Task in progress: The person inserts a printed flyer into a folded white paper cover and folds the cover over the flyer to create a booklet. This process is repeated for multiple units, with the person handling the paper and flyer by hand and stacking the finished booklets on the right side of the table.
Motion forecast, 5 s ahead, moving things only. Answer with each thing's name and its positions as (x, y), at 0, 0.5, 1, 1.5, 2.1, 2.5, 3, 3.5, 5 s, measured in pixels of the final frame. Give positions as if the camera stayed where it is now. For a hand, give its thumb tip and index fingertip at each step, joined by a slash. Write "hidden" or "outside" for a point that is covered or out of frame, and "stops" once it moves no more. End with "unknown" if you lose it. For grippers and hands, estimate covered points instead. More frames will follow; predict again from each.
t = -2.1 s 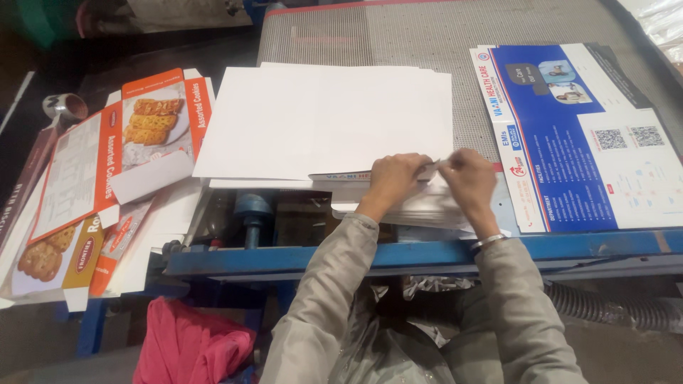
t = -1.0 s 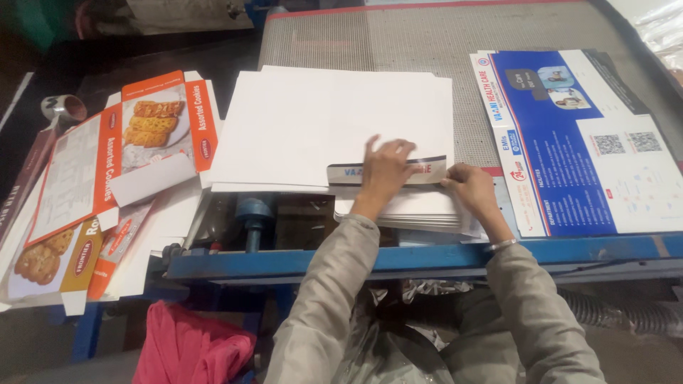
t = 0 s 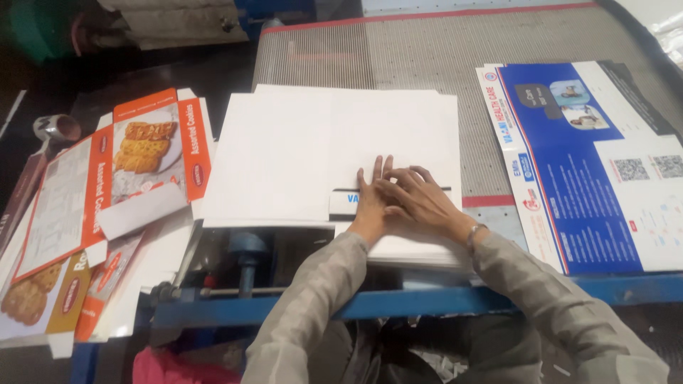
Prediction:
blue and white printed folder: (333, 158) (336, 152) (324, 153) (343, 126) (354, 143) (353, 150) (573, 60) (621, 159) (615, 172)
blue and white printed folder: hidden hidden hidden hidden hidden hidden (332, 184) (332, 184) (301, 153)
left hand: (411, 207)/(407, 169) (403, 214)/(406, 172) (371, 181)/(358, 159) (404, 213)/(397, 185) (420, 203)/(411, 205) (412, 199)/(401, 208) (397, 205)/(358, 168) (417, 244)/(390, 198) (415, 205)/(417, 198)
right hand: (386, 210)/(382, 181) (386, 206)/(385, 173) (402, 225)/(403, 186) (417, 208)/(418, 202) (418, 205)/(423, 205) (403, 219)/(413, 215) outside/(679, 175) outside (431, 199)/(429, 193)

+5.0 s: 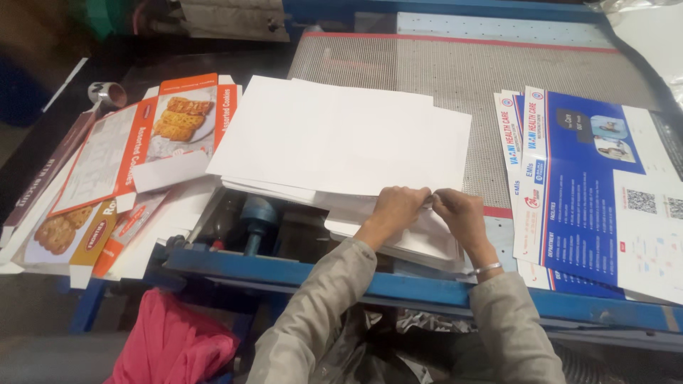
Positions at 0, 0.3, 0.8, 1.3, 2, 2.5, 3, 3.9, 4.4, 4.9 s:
blue and white printed folder: (329, 139) (335, 141) (334, 147) (337, 147) (330, 143) (325, 138) (328, 140) (350, 151) (354, 151) (363, 141)
left hand: (421, 205)/(423, 199) (427, 203)/(426, 201) (428, 200)/(430, 195) (429, 204)/(432, 201) (432, 202)/(431, 199) (430, 190)/(425, 192) (434, 194)/(427, 197) (414, 195)/(396, 162) (407, 208)/(400, 165) (410, 207)/(401, 168)
right hand: (436, 200)/(435, 195) (438, 196)/(437, 196) (437, 196)/(437, 192) (439, 198)/(446, 198) (437, 198)/(440, 196) (489, 223)/(487, 221) (440, 208)/(441, 198) (449, 216)/(449, 215) (386, 203)/(389, 173) (400, 195)/(405, 161)

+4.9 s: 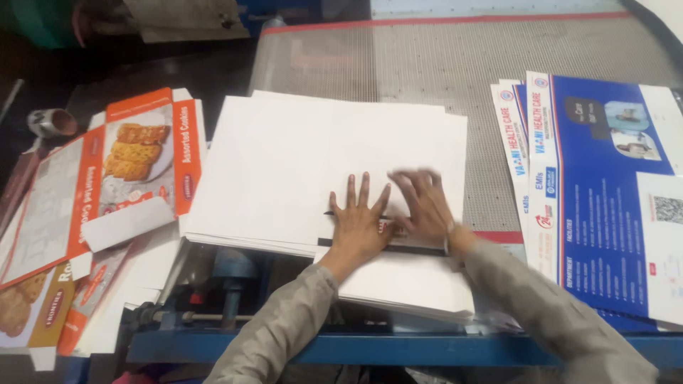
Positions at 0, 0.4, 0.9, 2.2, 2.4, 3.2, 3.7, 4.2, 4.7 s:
blue and white printed folder: (333, 174) (334, 178) (325, 202) (334, 211) (335, 225) (674, 213) (675, 244) stops
left hand: (402, 232)/(387, 185) (399, 226)/(390, 190) (325, 213)/(315, 189) (417, 245)/(401, 247) (393, 251)/(367, 215) (423, 279)/(401, 232) (424, 325)/(409, 277) (428, 290)/(420, 277) (420, 280)/(408, 265)
right hand: (389, 219)/(390, 181) (386, 211)/(393, 179) (413, 266)/(412, 224) (408, 258)/(417, 256) (448, 229)/(450, 231) outside (449, 324)/(452, 311) (443, 267)/(440, 267) (452, 326)/(441, 307)

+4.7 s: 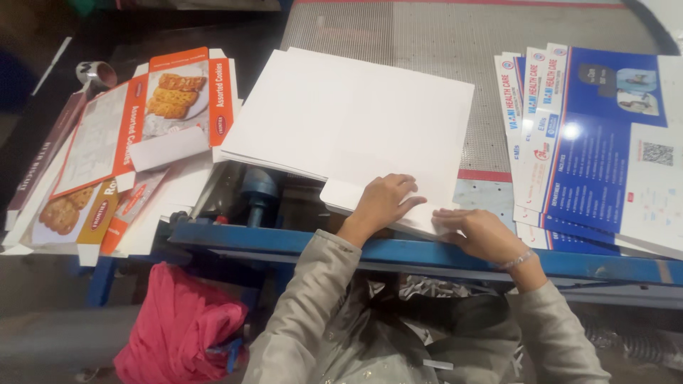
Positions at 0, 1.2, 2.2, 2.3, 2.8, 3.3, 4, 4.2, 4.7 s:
blue and white printed folder: (350, 123) (334, 113) (338, 111) (338, 112) (337, 111) (336, 111) (332, 108) (333, 110) (348, 115)
left hand: (422, 200)/(413, 191) (423, 175)/(424, 171) (429, 174)/(427, 172) (428, 175)/(427, 173) (417, 160)/(417, 160) (416, 164)/(418, 160) (415, 157)/(412, 158) (418, 160)/(415, 161) (392, 157)/(369, 131)
right hand: (446, 239)/(438, 225) (431, 173)/(431, 167) (430, 174)/(434, 167) (430, 173)/(434, 168) (467, 167)/(466, 167) (422, 159)/(424, 157) (461, 188)/(460, 180) (433, 167)/(435, 157) (447, 175)/(448, 179)

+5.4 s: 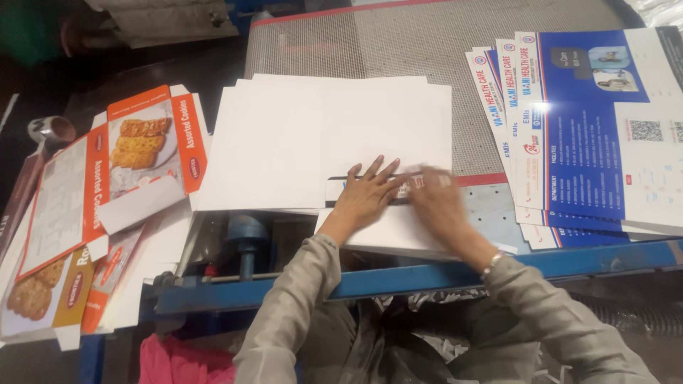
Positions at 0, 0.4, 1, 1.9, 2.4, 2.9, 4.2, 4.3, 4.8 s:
blue and white printed folder: (329, 144) (330, 137) (335, 133) (335, 133) (497, 61) (587, 125) stops
blue and white printed folder: hidden hidden hidden hidden (332, 150) (332, 150) (322, 129) stops
left hand: (393, 197)/(407, 174) (391, 200)/(396, 192) (387, 199)/(391, 194) (388, 188)/(382, 184) (318, 161)/(261, 138) (344, 248)/(366, 206) (397, 182)/(389, 181) (393, 181)/(387, 180) (414, 182)/(409, 181)
right hand: (411, 200)/(408, 179) (375, 181)/(374, 145) (382, 174)/(388, 139) (420, 189)/(410, 182) (599, 146)/(593, 136) (682, 192)/outside (428, 167)/(426, 164) (427, 166)/(422, 162) (421, 178)/(419, 172)

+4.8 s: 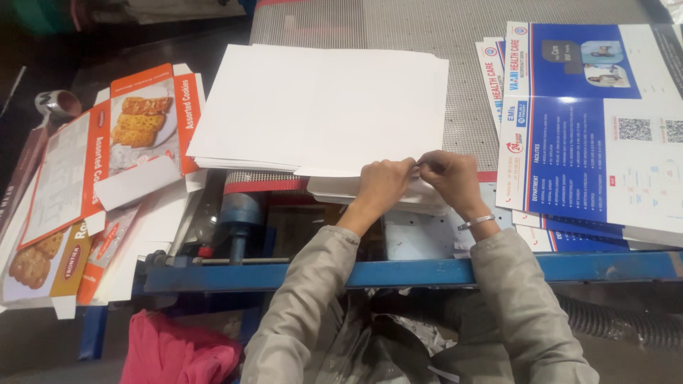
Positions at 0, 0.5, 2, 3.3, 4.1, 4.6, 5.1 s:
blue and white printed folder: (322, 109) (325, 107) (328, 104) (333, 122) (330, 121) (339, 110) (553, 37)
left hand: (415, 171)/(410, 170) (409, 162)/(413, 157) (413, 157)/(406, 148) (370, 154)/(360, 133) (407, 178)/(402, 155) (345, 153)/(314, 139) (318, 129)/(294, 111)
right hand: (422, 167)/(421, 161) (430, 155)/(428, 151) (425, 163)/(427, 159) (392, 130)/(400, 100) (391, 129)/(394, 104) (418, 178)/(426, 165) outside

